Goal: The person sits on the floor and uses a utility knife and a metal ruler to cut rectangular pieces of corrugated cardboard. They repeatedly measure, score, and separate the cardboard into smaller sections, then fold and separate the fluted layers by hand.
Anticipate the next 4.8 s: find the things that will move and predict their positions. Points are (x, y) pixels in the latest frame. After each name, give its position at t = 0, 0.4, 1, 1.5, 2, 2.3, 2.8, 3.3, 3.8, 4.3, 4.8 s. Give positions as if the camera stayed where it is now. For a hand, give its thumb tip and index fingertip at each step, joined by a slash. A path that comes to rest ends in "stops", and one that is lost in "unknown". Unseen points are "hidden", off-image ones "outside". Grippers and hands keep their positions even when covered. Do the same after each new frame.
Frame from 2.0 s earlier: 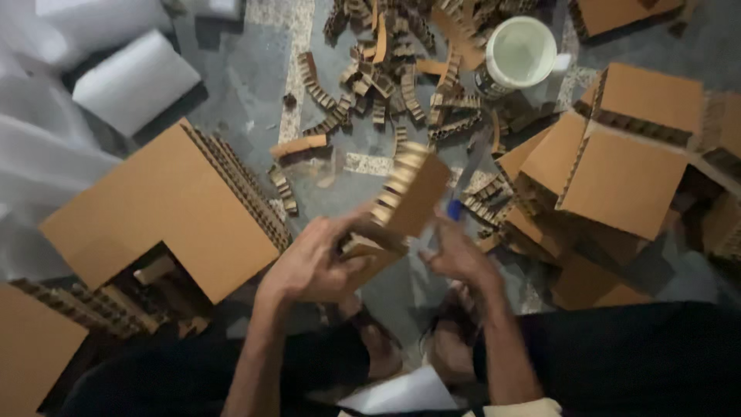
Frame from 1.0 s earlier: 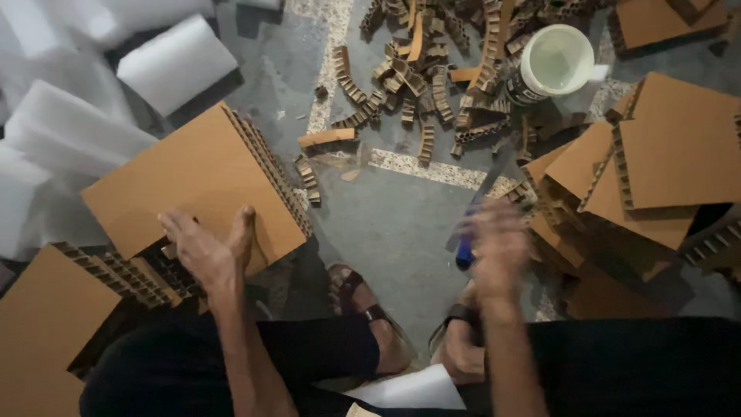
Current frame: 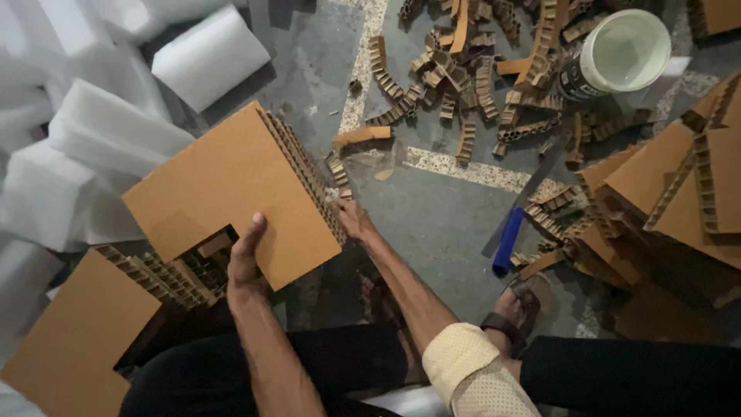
stack of L-shaped honeycomb cardboard sheets: (241, 191) (274, 196) (414, 211) (434, 216) (416, 214) (421, 216) (424, 210) (421, 217) (424, 221) (438, 215) (429, 224)
blue utility knife: (509, 236) (509, 236) (509, 236) (509, 236) (509, 236) (523, 239) (529, 239) (535, 239) stops
heap of cardboard scrap strips: (469, 70) (469, 70) (469, 70) (508, 57) (526, 49) (526, 49) (526, 49) (520, 54) (502, 52) (511, 39) outside
left hand: (257, 222)/(265, 217) (285, 228)/(297, 220) (432, 256)/(434, 250) (438, 259)/(442, 255) (418, 257)/(422, 251) (422, 258)/(424, 248) (426, 254)/(429, 249) (426, 262)/(424, 254) (429, 266)/(428, 262) (439, 270)/(440, 258) (435, 274)/(425, 272)
right hand: (327, 200)/(334, 214) (352, 206)/(357, 195) (464, 253)/(452, 254) (485, 142)/(502, 97) (519, 248)/(541, 254) (509, 241)/(530, 248) (516, 209)/(536, 188) (517, 162)/(537, 121) (479, 116)/(494, 115) (497, 168)/(548, 140) (510, 105)/(514, 88)

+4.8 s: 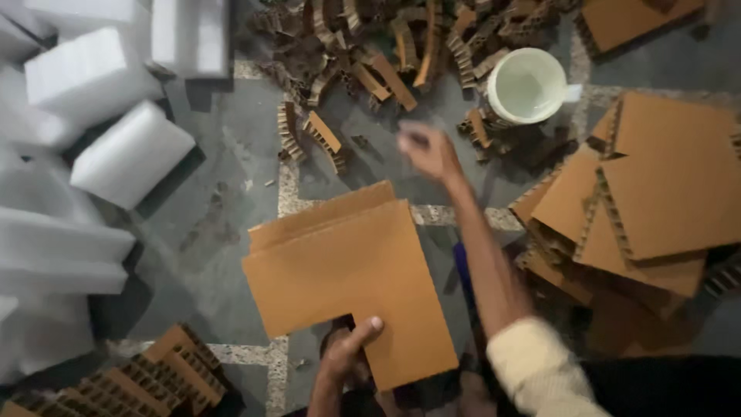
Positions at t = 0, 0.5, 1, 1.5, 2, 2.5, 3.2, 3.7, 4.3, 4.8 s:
stack of L-shaped honeycomb cardboard sheets: (352, 276) (341, 268) (351, 262) (348, 264) (348, 265) (350, 263) (342, 264) (341, 262) (337, 267) (337, 259)
blue utility knife: (462, 262) (447, 267) (456, 257) (464, 248) (447, 244) (437, 264) (433, 254) stops
metal ruler: (459, 235) (459, 235) (459, 235) (455, 245) hidden hidden (414, 230) (416, 229) (411, 227) (415, 223)
left hand: (373, 321)/(369, 316) (363, 312)/(371, 305) (369, 310)/(376, 311) (370, 311)/(375, 320) (368, 313)/(376, 314) (370, 312)/(377, 312) (363, 312)/(370, 303) (360, 308)/(365, 299) (356, 313)/(365, 295) (355, 306)/(358, 298)
right hand: (405, 143)/(405, 125) (448, 260)/(458, 251) (448, 246)/(461, 252) (445, 251)/(462, 256) (431, 246)/(456, 242) (429, 254)/(447, 248) (420, 251)/(436, 259) (423, 253)/(436, 248) (419, 247)/(432, 243) (422, 249)/(434, 241)

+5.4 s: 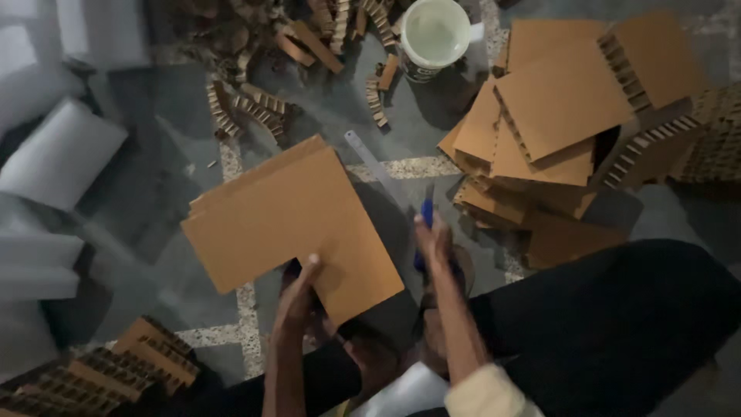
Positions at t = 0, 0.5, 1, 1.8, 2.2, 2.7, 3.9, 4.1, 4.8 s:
blue utility knife: (426, 218) (410, 252) (405, 261) (418, 248) (425, 235) (446, 236) (378, 305) stops
metal ruler: (384, 180) (384, 180) (401, 169) (403, 185) (411, 223) (348, 239) (306, 234) stops
left hand: (313, 260)/(317, 254) (402, 241)/(382, 192) (409, 164)/(413, 146) (432, 198)/(427, 202) (394, 279)/(399, 260) (338, 305)/(333, 269) (308, 274)/(260, 194) stops
right hand: (416, 220)/(419, 226) (402, 253)/(403, 259) (408, 235)/(407, 242) (409, 244)/(410, 253) (410, 238)/(413, 250) (427, 224)/(428, 229) (357, 309)/(365, 317) stops

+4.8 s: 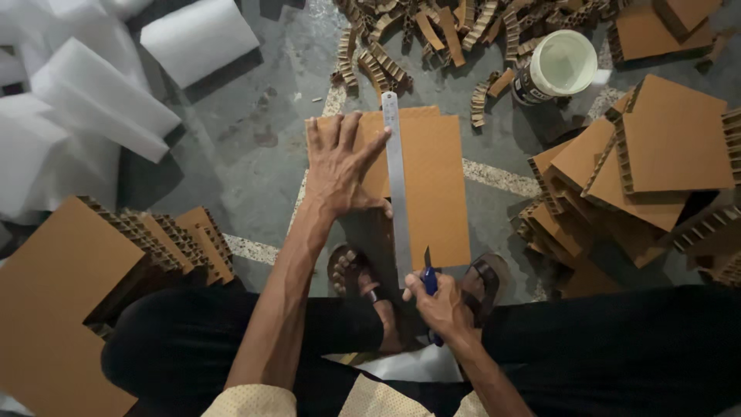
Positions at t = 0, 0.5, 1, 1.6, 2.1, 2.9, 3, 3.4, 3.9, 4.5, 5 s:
blue utility knife: (431, 283) (432, 283) (432, 283) (434, 285) (436, 285) (434, 283) (434, 283) (434, 282) (433, 283) (434, 282) (448, 254)
right hand: (410, 277)/(411, 293) (411, 276)/(412, 288) (412, 274)/(414, 290) (412, 277)/(414, 295) (413, 276)/(414, 295) (410, 276)/(412, 294) (410, 275)/(412, 294) (410, 275)/(413, 295) (411, 276)/(413, 295) (411, 275)/(412, 290) (434, 260)/(431, 262)

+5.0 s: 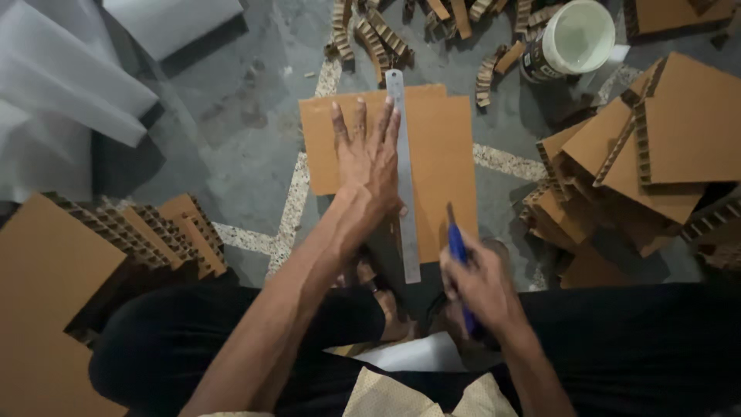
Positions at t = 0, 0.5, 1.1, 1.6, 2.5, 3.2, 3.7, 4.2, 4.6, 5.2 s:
blue utility knife: (459, 250) (419, 145) (419, 131) (422, 159) (468, 320) (513, 268) (525, 250) (515, 205) (427, 135) (423, 127)
metal ruler: (404, 176) (404, 175) (407, 171) (406, 172) (408, 172) (458, 171) (457, 149) stops
left hand: (397, 217)/(394, 110) (394, 195)/(393, 107) (391, 175)/(400, 105) (399, 200)/(400, 107) (403, 216)/(395, 107) (392, 197)/(385, 98) (386, 197)/(384, 103) (391, 193)/(384, 102) (388, 193)/(378, 102) (385, 194)/(376, 101)
right hand: (443, 257)/(440, 258) (417, 148)/(425, 121) (414, 128)/(414, 106) (424, 162)/(420, 139) (451, 315)/(459, 293) (480, 259)/(490, 259) (511, 238)/(503, 241) (507, 216)/(515, 187) (424, 140)/(429, 113) (423, 135)/(423, 109)

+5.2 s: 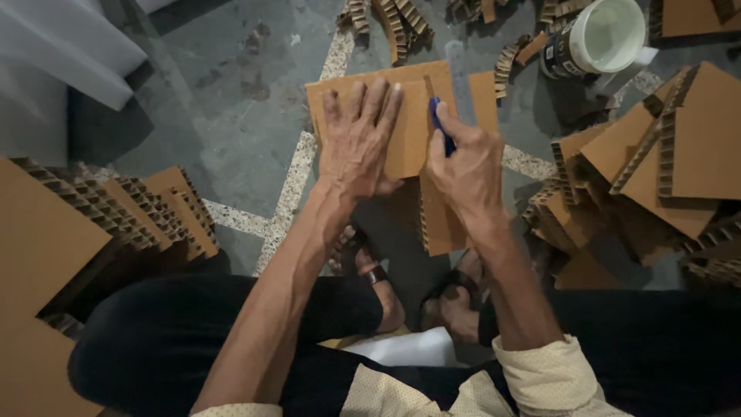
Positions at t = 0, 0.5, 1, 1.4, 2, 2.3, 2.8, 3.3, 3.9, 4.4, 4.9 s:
blue utility knife: (441, 123) (438, 121) (448, 174) (452, 217) (458, 269) (461, 287) (458, 285) (454, 286) (455, 308) (450, 146) (443, 129)
right hand: (440, 132)/(443, 104) (440, 130)/(440, 108) (450, 185)/(450, 155) (452, 227)/(453, 199) (458, 284)/(459, 253) (458, 301)/(461, 271) (454, 306)/(460, 276) (451, 303)/(457, 274) (452, 318)/(459, 286) (448, 154)/(458, 121) (442, 138)/(445, 109)

